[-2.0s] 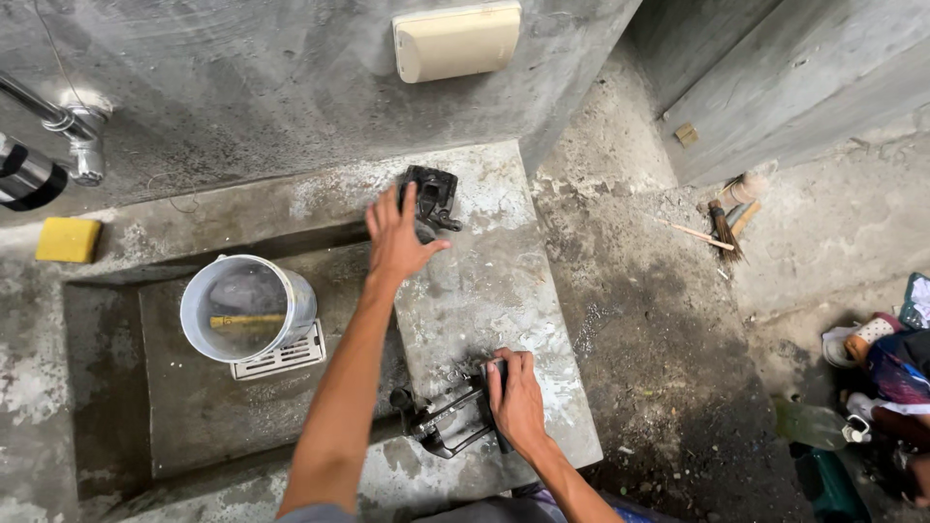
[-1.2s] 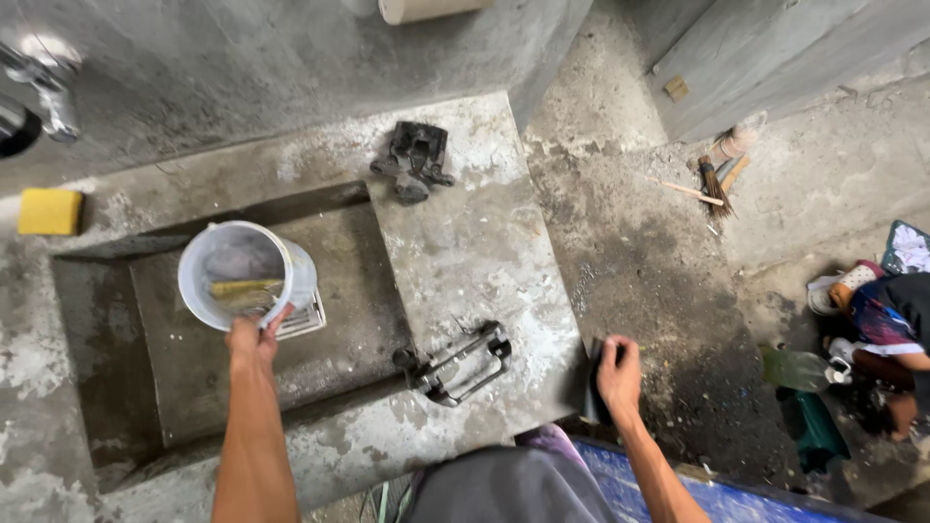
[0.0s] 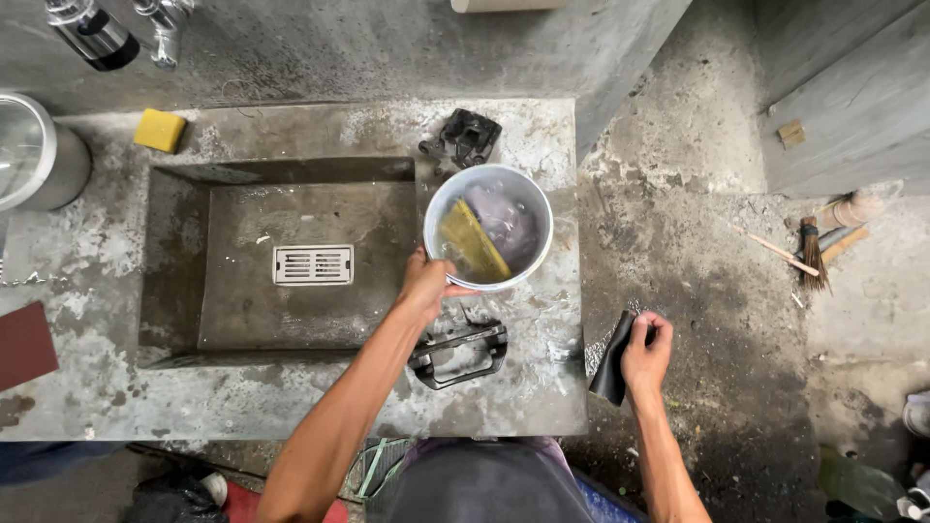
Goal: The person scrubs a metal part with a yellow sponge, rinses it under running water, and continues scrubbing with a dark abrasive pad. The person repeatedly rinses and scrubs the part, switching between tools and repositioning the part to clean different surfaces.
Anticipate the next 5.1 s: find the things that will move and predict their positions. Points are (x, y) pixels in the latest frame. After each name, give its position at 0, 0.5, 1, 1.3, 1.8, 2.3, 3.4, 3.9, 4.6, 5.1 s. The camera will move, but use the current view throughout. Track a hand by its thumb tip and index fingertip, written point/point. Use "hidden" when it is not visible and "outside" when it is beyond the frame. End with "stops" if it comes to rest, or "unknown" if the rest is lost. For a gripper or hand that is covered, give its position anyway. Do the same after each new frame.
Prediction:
dark metal caliper bracket: (459, 356) (463, 352) (469, 350) (470, 346) (481, 330) (465, 332) (455, 332) (483, 330) stops
dark abrasive pad: (615, 357) (563, 314) (495, 257) (468, 330) (534, 325) (490, 349) (465, 352) (613, 377) (584, 369) (547, 364)
left hand: (450, 269)/(450, 243) (437, 322)/(423, 308) (448, 343)/(439, 336) (457, 322)/(454, 312) (472, 320)/(457, 313) (465, 322)/(452, 316) (461, 324)/(454, 317) (466, 322)/(454, 312) (482, 358)/(460, 302) (481, 346)/(470, 325)
right hand: (642, 309)/(645, 308) (458, 230)/(440, 213) (441, 231)/(432, 225) (423, 314)/(417, 291) (523, 309)/(543, 289) (493, 308)/(511, 293) (476, 311)/(490, 298) (628, 339)/(638, 335) (582, 327)/(582, 324) (540, 325)/(544, 318)

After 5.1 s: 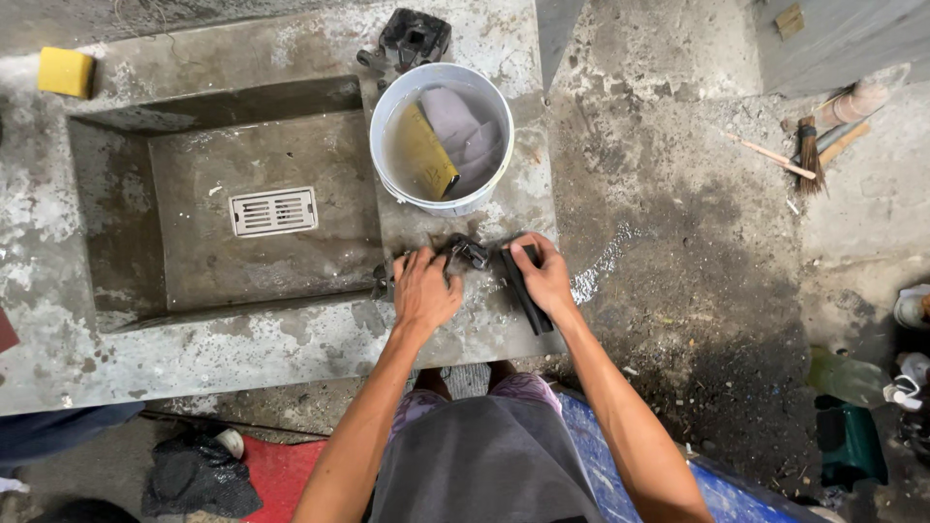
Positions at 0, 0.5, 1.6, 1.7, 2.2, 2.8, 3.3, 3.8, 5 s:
dark metal caliper bracket: (450, 259) (449, 260) (448, 264) (450, 264) (450, 263) (451, 265) (433, 277) (433, 277) (444, 278)
dark abrasive pad: (526, 288) (511, 285) (540, 291) (535, 286) (509, 287) (533, 265) (525, 264) (533, 265) (476, 271)
left hand: (456, 276)/(443, 256) (460, 262)/(448, 256) (458, 264)/(448, 265) (458, 266)/(448, 266) (461, 265)/(449, 260) (479, 254)/(462, 233) (512, 248)/(509, 238) (525, 264)/(520, 248) (436, 301)/(429, 289)
right hand: (515, 249)/(521, 241) (488, 239)/(490, 243) (521, 256)/(535, 240) (520, 244)/(526, 241) (489, 235)/(497, 240) (544, 221)/(534, 220) (539, 236)/(545, 204) (539, 244)/(530, 217) (456, 254)/(474, 230)

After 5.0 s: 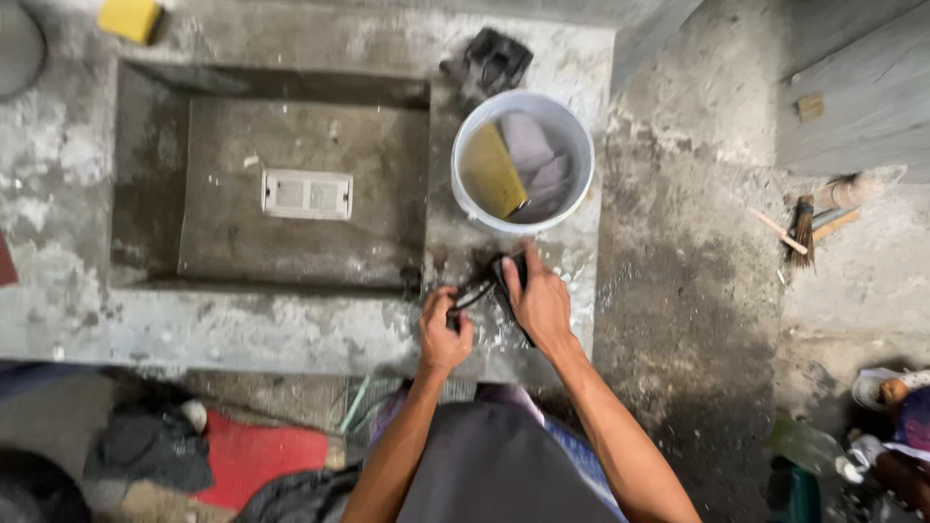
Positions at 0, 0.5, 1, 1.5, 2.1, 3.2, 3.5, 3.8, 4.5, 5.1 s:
dark metal caliper bracket: (474, 292) (479, 296) (474, 297) (478, 296) (490, 288) (486, 289) (487, 289) (495, 302) (455, 301) (458, 302)
dark abrasive pad: (511, 292) (491, 287) (497, 290) (491, 292) (464, 314) (598, 322) (591, 367) (573, 364) (503, 330) (484, 335)
left hand: (460, 313)/(455, 299) (465, 315)/(459, 306) (465, 316)/(460, 309) (465, 318)/(460, 305) (470, 317)/(460, 297) (454, 287)/(462, 281) (484, 282)/(472, 264) (487, 291)/(477, 289) (446, 290)/(432, 287) (451, 290)/(451, 298)
right hand: (496, 272)/(515, 252) (488, 285)/(504, 262) (490, 278)/(507, 261) (487, 284)/(502, 265) (473, 292)/(487, 269) (596, 283)/(612, 272) (591, 332)/(602, 323) (575, 330)/(582, 321) (490, 319)/(507, 300) (470, 314)/(494, 299)

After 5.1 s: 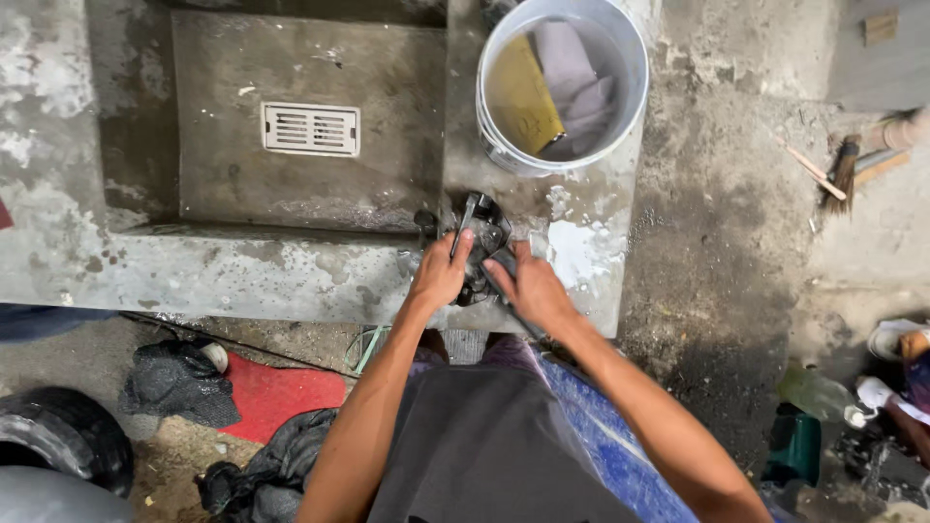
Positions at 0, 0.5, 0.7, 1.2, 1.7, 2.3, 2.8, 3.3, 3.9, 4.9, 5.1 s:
dark abrasive pad: (503, 280) (500, 299) (508, 267) (491, 300) (491, 318) (491, 317) (517, 279) (498, 223) (504, 236) (544, 269) (509, 227)
right hand: (489, 259)/(514, 243) (489, 266)/(515, 256) (493, 263)/(511, 263) (481, 291)/(506, 277) (490, 283)/(516, 279) (497, 280)/(524, 282) (518, 244)/(537, 257) (488, 201)/(518, 198) (490, 205)/(517, 206) (554, 223)/(555, 234) (511, 204)/(533, 199)

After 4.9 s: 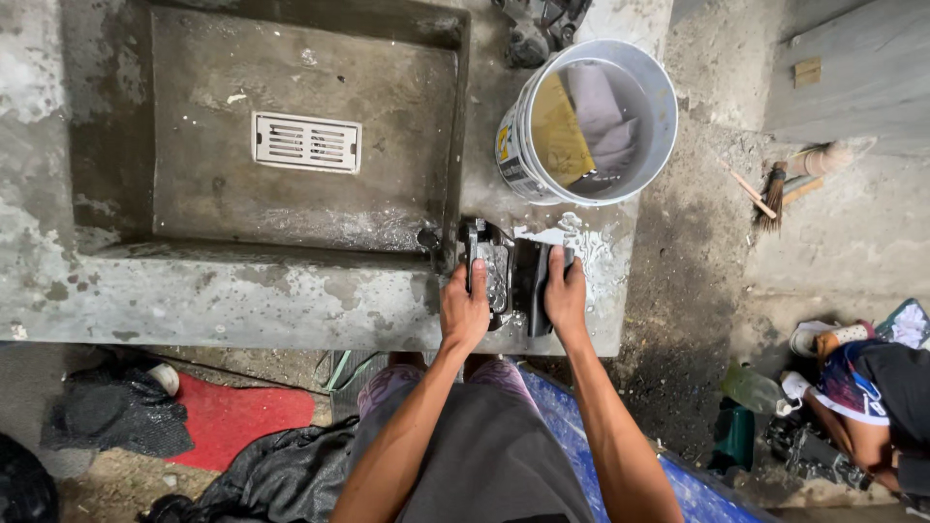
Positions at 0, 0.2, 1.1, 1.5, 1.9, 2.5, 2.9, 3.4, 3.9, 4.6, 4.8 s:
dark metal caliper bracket: (490, 272) (487, 271) (478, 276) (477, 273) (474, 272) (472, 269) (468, 268) (464, 266) (469, 235) (472, 219) (478, 226)
dark abrasive pad: (542, 288) (510, 247) (512, 271) (516, 275) (511, 271) (501, 255) (504, 295) (498, 302) (496, 295) (507, 264) (514, 293)
left hand: (481, 260)/(479, 271) (477, 265)/(478, 273) (470, 266)/(471, 274) (470, 267)/(471, 275) (466, 265)/(467, 269) (466, 261)/(468, 268) (461, 261)/(465, 270) (458, 260)/(460, 269) (455, 229)/(467, 249) (464, 206)/(471, 218) (469, 207)/(475, 213)
right hand: (554, 244)/(551, 253) (515, 225)/(532, 220) (509, 233)/(526, 241) (505, 237)/(523, 234) (509, 235)/(525, 239) (501, 230)/(518, 232) (503, 266)/(513, 273) (497, 271)/(510, 277) (491, 269)/(510, 265) (503, 250)/(521, 243) (507, 263)/(524, 256)

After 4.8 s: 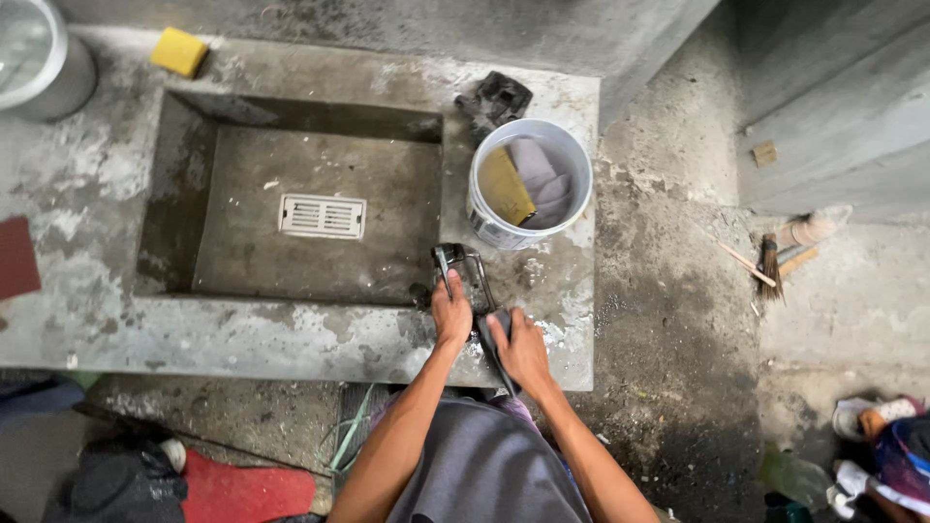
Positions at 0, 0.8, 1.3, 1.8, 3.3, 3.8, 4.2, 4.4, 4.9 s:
dark metal caliper bracket: (462, 282) (463, 283) (463, 281) (464, 283) (478, 285) (476, 280) (477, 281) (479, 288) (468, 316)
dark abrasive pad: (497, 341) (500, 335) (496, 325) (492, 327) (505, 351) (491, 318) (496, 325) (511, 349) (561, 339)
left hand: (452, 265)/(461, 273) (453, 266)/(460, 274) (454, 267)/(461, 277) (453, 266)/(460, 278) (467, 270)/(472, 283) (466, 272)/(471, 286) (469, 272)/(472, 285) (471, 272)/(466, 273) (469, 308)/(476, 292)
right hand: (488, 312)/(506, 309) (495, 310)/(512, 316) (491, 293)/(504, 301) (487, 325)/(507, 317) (501, 329)/(522, 323) (484, 302)/(503, 304) (490, 310)/(509, 308) (509, 335)/(530, 328) (554, 320)/(569, 317)

